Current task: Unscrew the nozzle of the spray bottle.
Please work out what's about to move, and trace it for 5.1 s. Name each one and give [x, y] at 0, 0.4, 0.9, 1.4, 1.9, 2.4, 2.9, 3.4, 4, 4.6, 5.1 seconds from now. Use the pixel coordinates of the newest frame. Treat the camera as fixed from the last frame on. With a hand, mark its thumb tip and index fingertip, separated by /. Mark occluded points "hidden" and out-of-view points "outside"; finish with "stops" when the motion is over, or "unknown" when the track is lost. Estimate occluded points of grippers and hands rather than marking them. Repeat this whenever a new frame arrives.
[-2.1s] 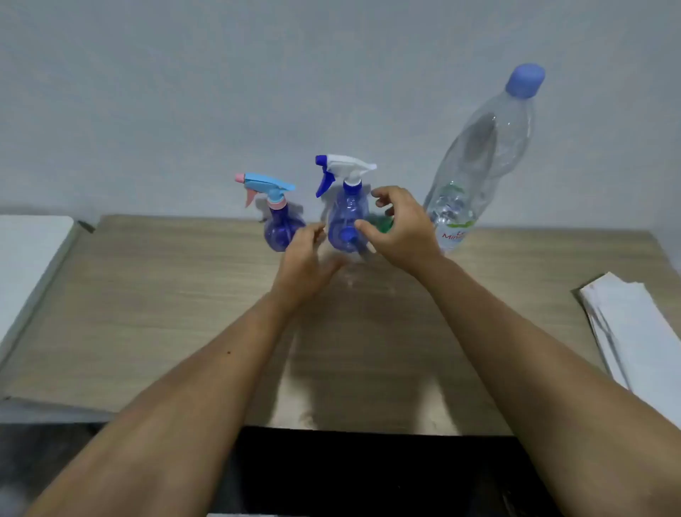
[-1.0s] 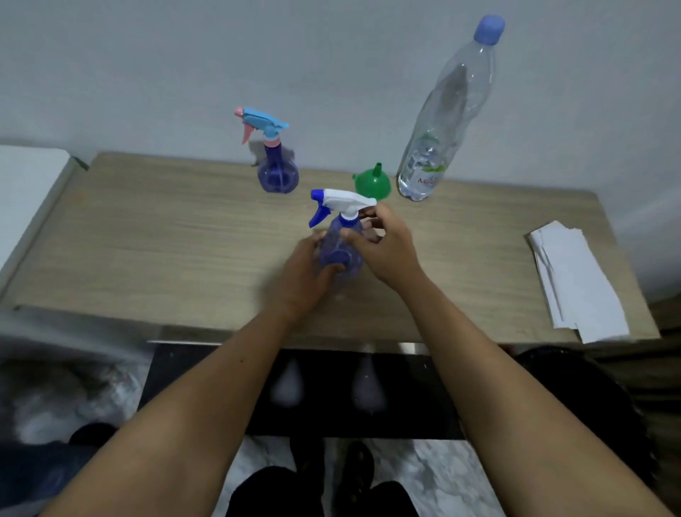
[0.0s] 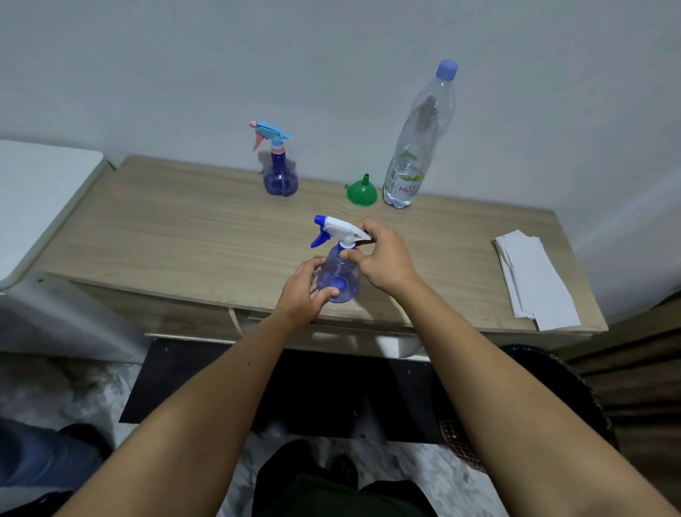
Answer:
white and blue spray nozzle: [339, 230] [336, 230] [339, 230] [340, 232] [340, 229] [339, 231] [342, 232] [357, 229] [401, 133] [389, 233] [380, 257]
right hand: [345, 256]/[350, 242] [337, 250]/[344, 238] [338, 252]/[351, 241] [338, 251]/[354, 241] [352, 257]/[355, 241] [339, 254]/[351, 240] [346, 250]/[354, 222] [357, 247]/[358, 216] [394, 159]/[426, 130] [388, 244]/[404, 234] [375, 266]/[391, 263]

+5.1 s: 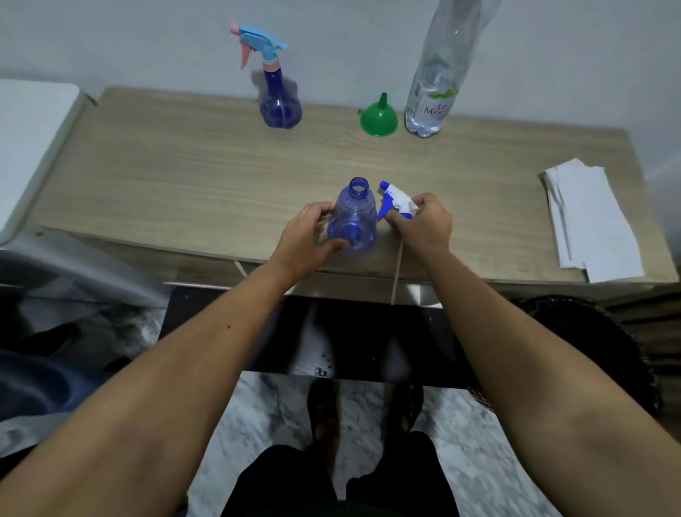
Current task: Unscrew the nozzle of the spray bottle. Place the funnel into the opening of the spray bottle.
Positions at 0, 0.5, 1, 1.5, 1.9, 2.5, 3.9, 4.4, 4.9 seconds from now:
green funnel: [379, 117] [379, 117] [379, 117] [379, 117] [371, 123] [385, 138] [369, 166] [362, 167] [359, 168]
right hand: [391, 210]/[411, 205] [386, 220]/[408, 202] [385, 166]/[405, 151] [363, 138]/[393, 106] [365, 135]/[383, 112] [375, 149]/[394, 124] [337, 208]/[353, 141] [339, 192]/[351, 135] [341, 188]/[356, 139]

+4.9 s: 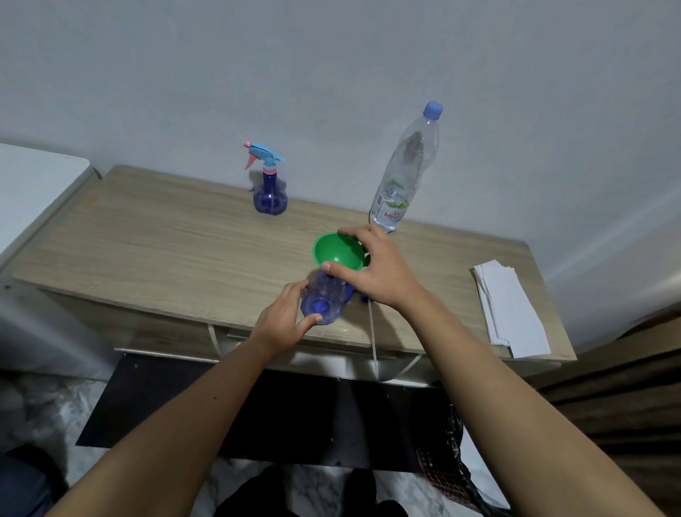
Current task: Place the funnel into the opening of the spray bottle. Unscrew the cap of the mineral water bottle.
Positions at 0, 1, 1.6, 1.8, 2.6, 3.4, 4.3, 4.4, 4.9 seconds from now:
clear mineral water bottle: [404, 174] [404, 174] [404, 174] [408, 170] [421, 192] [444, 285] [436, 281] stops
light blue bottle cap: [432, 110] [432, 110] [432, 110] [433, 111] [450, 134] [491, 231] [507, 228] stops
left hand: [321, 316]/[308, 283] [394, 336]/[379, 304] [424, 226]/[390, 196] [420, 196]/[379, 166] [438, 211]/[410, 191] [459, 314]/[430, 271] [448, 308]/[433, 263] stops
right hand: [326, 268]/[338, 233] [419, 249]/[425, 228] [431, 195]/[443, 170] [419, 172]/[440, 140] [430, 180]/[448, 152] [457, 271]/[493, 240] [475, 226]/[493, 221] [479, 226]/[485, 218] [498, 230]/[494, 215]

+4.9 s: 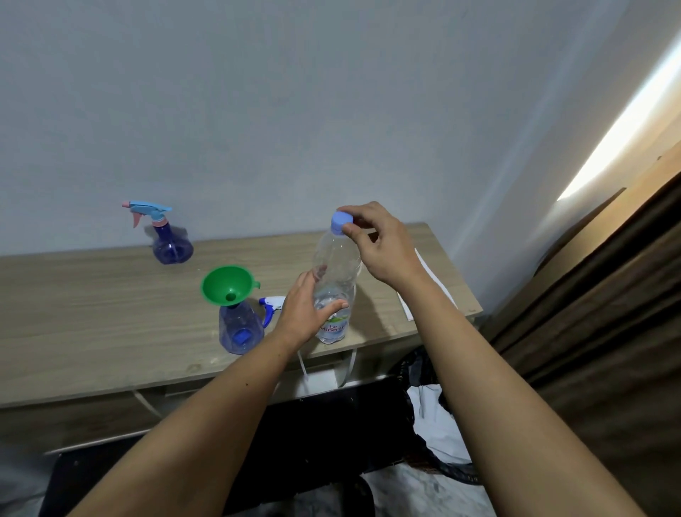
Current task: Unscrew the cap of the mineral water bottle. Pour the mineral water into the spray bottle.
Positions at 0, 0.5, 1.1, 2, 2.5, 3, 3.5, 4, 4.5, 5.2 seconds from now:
clear mineral water bottle: [335, 280] [336, 282] [331, 279] [321, 278] [329, 277] [333, 276] [335, 280] [338, 289] [323, 295] [335, 311]
light blue bottle cap: [342, 222] [344, 224] [388, 259] [379, 320] hidden hidden hidden hidden hidden hidden
left hand: [345, 301]/[324, 267] [347, 304]/[325, 271] [352, 306]/[326, 271] [343, 310]/[321, 274] [342, 308]/[319, 269] [284, 346]/[260, 322] [250, 331]/[216, 306] [245, 327]/[226, 305] stops
right hand: [347, 226]/[342, 214] [343, 230]/[336, 214] [378, 268]/[380, 251] [372, 330]/[372, 315] [338, 294]/[356, 251] [325, 296]/[348, 259] [317, 303]/[342, 277] [316, 306]/[342, 275] [305, 307]/[319, 261] [310, 320]/[307, 272]

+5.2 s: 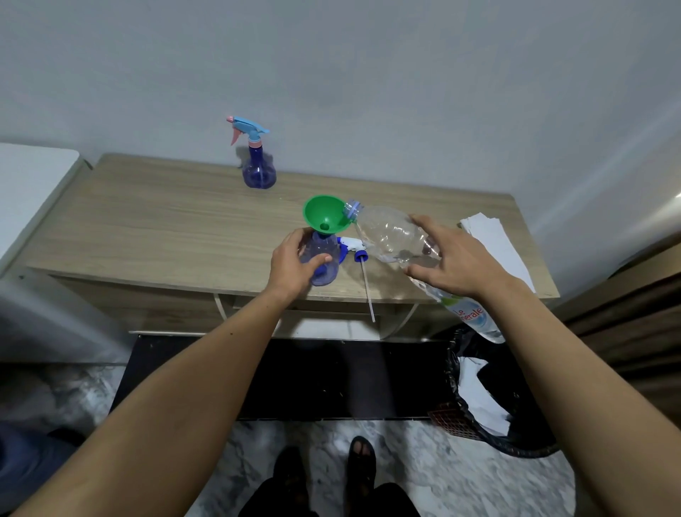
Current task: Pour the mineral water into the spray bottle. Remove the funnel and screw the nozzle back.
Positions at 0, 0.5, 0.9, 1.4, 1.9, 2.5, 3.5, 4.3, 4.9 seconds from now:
clear mineral water bottle: [424, 261] [430, 255] [435, 253] [439, 250] [440, 247] [416, 253] [423, 217] stops
right hand: [404, 263]/[409, 215] [409, 263]/[408, 211] [412, 265]/[407, 213] [414, 263]/[408, 210] [418, 260]/[411, 207] [403, 268]/[416, 215] [410, 238]/[441, 196] [399, 237]/[422, 218] [345, 232]/[344, 228]

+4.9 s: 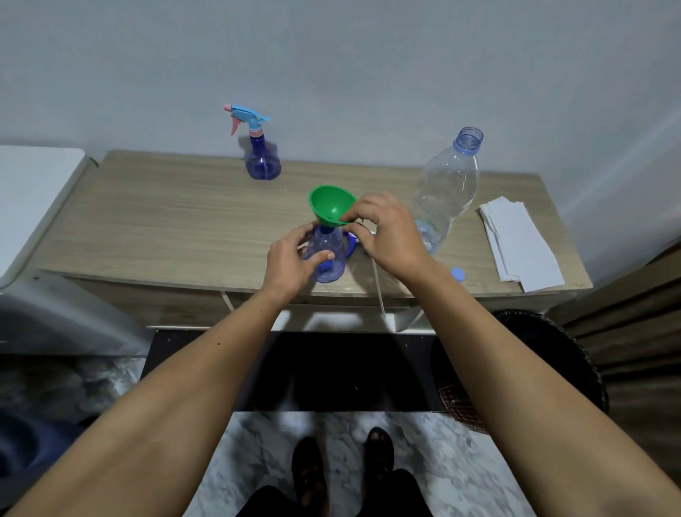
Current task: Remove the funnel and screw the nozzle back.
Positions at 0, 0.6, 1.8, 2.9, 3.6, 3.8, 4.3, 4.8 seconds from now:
translucent blue spray bottle body: [327, 254] [313, 248] stops
white and blue spray nozzle: [353, 241] [353, 241] [355, 235] [349, 201] [319, 93] [311, 139] [299, 200] [299, 208]
green funnel: [332, 205] [338, 185] [310, 191] stops
left hand: [330, 257]/[315, 227] [316, 253]/[305, 221] [318, 252]/[303, 221] [315, 254]/[306, 222] [316, 254]/[306, 222] [316, 255]/[306, 221] [318, 252]/[305, 224] [316, 255]/[301, 226]
right hand: [348, 225]/[347, 220] [356, 204]/[356, 199] [361, 245]/[367, 232] [349, 211]/[355, 194] [325, 106]/[335, 80] [316, 153]/[319, 127] [312, 210]/[299, 194] [322, 227]/[305, 212]

